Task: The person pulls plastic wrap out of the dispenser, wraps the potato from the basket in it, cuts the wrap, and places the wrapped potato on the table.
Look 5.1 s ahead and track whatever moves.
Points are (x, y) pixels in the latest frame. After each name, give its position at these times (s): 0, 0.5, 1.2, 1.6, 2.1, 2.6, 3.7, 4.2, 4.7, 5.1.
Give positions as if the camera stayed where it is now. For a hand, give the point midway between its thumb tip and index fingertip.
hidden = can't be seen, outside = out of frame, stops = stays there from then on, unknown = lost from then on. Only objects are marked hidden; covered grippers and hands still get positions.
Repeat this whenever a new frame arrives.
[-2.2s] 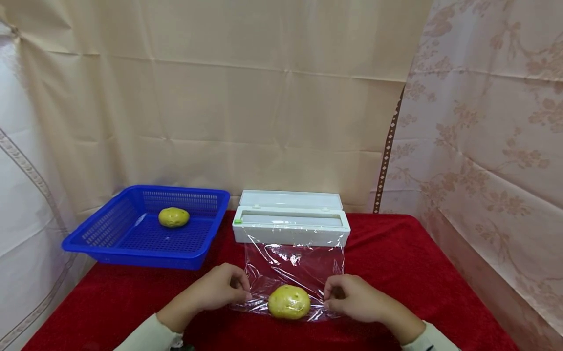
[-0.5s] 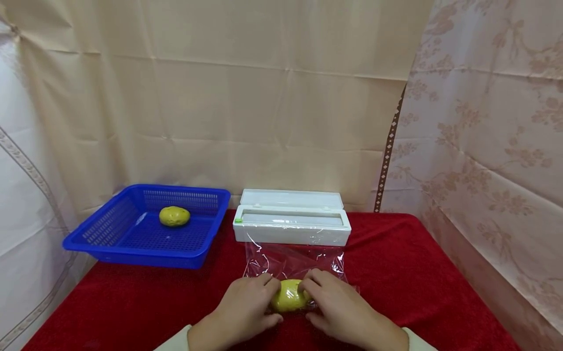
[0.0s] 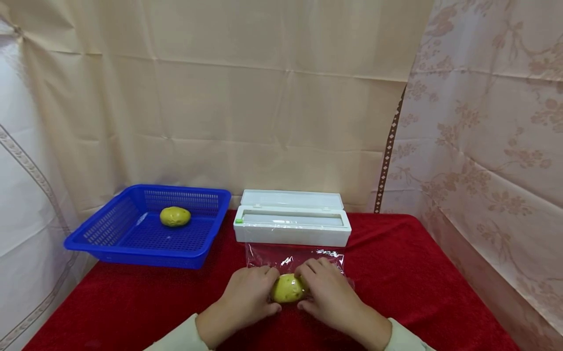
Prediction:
yellow potato: (289, 289) (290, 286) (289, 276) (289, 273) (289, 271) (287, 270) (288, 270) (289, 268) stops
left hand: (278, 296) (279, 287) (280, 273) (278, 270) (278, 263) (266, 274) (264, 265) (280, 270) (281, 263) (281, 264)
right hand: (299, 292) (300, 287) (295, 280) (292, 276) (296, 273) (304, 270) (311, 270) (302, 272) stops

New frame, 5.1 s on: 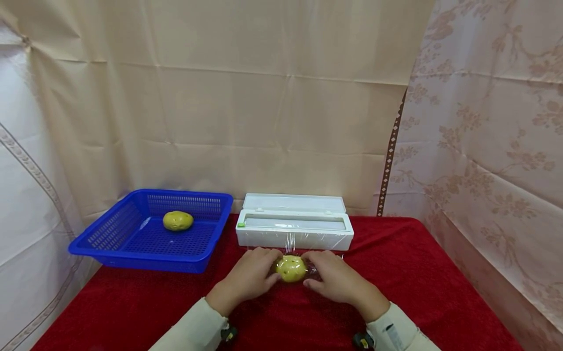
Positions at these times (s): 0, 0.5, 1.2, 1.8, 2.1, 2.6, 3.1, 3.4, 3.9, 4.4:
clear plastic wrap sheet: (293, 255) (292, 256) (260, 255) stops
left hand: (283, 268) (274, 250) (246, 226) stops
right hand: (303, 272) (305, 268) (289, 248) (256, 226) (246, 224) (242, 223) (240, 224) (243, 224) (247, 225) (253, 225)

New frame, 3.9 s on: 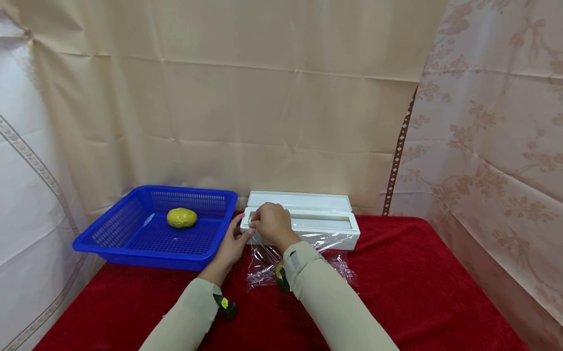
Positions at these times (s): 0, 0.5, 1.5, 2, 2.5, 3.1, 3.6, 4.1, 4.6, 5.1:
green cutter slider: hidden hidden hidden hidden (296, 227) (300, 227) (305, 227) (322, 228) (328, 228) (333, 229)
right hand: (252, 224) (257, 223) (280, 225) (289, 226) (297, 226) (301, 226) (306, 227) (323, 228) (332, 228) (335, 228)

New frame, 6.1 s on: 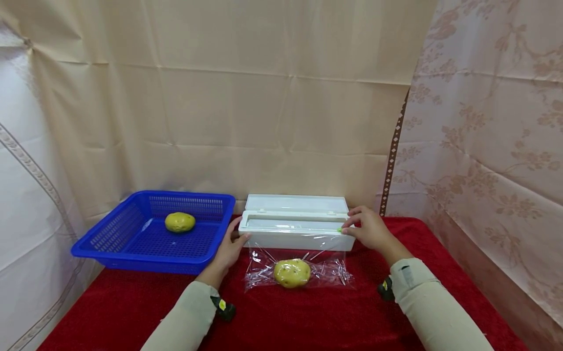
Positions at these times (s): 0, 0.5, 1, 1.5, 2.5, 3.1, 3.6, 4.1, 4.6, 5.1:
clear plastic wrap sheet: (296, 259) (296, 259) (296, 259) (296, 259) (295, 260) (295, 260) (295, 261) (296, 263) (297, 268) (297, 273)
left hand: (245, 226) (246, 225) (246, 226) (245, 225) (249, 233) (251, 234) (250, 236) (249, 239) (249, 249) (246, 267)
right hand: (343, 230) (346, 231) (350, 231) (350, 230) (340, 242) (341, 244) (343, 243) (348, 243) (356, 259) (358, 279)

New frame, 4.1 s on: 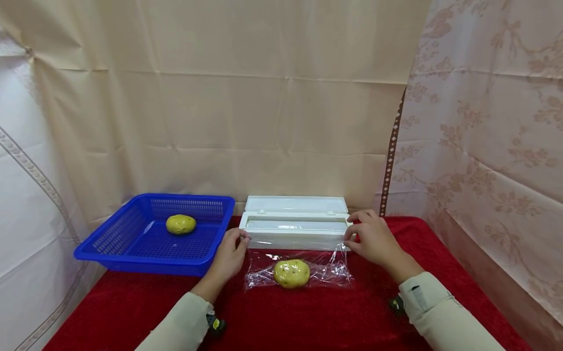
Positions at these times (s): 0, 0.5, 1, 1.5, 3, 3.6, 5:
yellow potato: (291, 273) (291, 273) (291, 273) (291, 273) (295, 275) (296, 285) (297, 284)
clear plastic wrap sheet: (296, 263) (296, 268) (297, 273) (296, 273) (303, 293) (298, 301) (300, 299)
left hand: (249, 240) (248, 250) (245, 268) (249, 282) (287, 285) (284, 290) (294, 292)
right hand: (347, 243) (355, 258) (356, 279) (352, 283) (301, 272) (306, 280) (299, 292)

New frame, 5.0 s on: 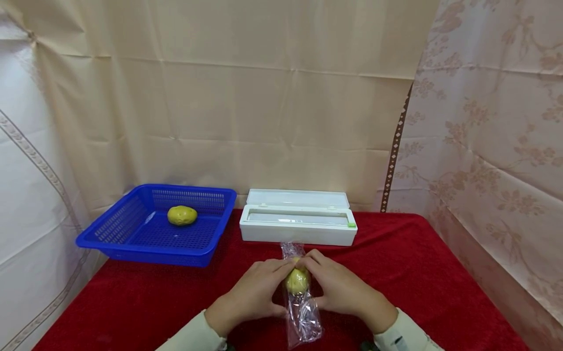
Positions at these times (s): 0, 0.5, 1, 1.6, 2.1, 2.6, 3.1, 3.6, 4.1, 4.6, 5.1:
yellow potato: (297, 278) (299, 279) (297, 282) (294, 292) stops
clear plastic wrap sheet: (300, 292) (298, 273) (295, 273) (294, 282) stops
left hand: (295, 285) (300, 282) (295, 277) (293, 277) (289, 272) (290, 272) (291, 282) (289, 286) (288, 291) (292, 298) (288, 300)
right hand: (299, 285) (300, 284) (302, 281) (299, 284) (306, 282) (294, 283) (295, 284) (300, 280) (299, 290) (299, 292) (300, 299)

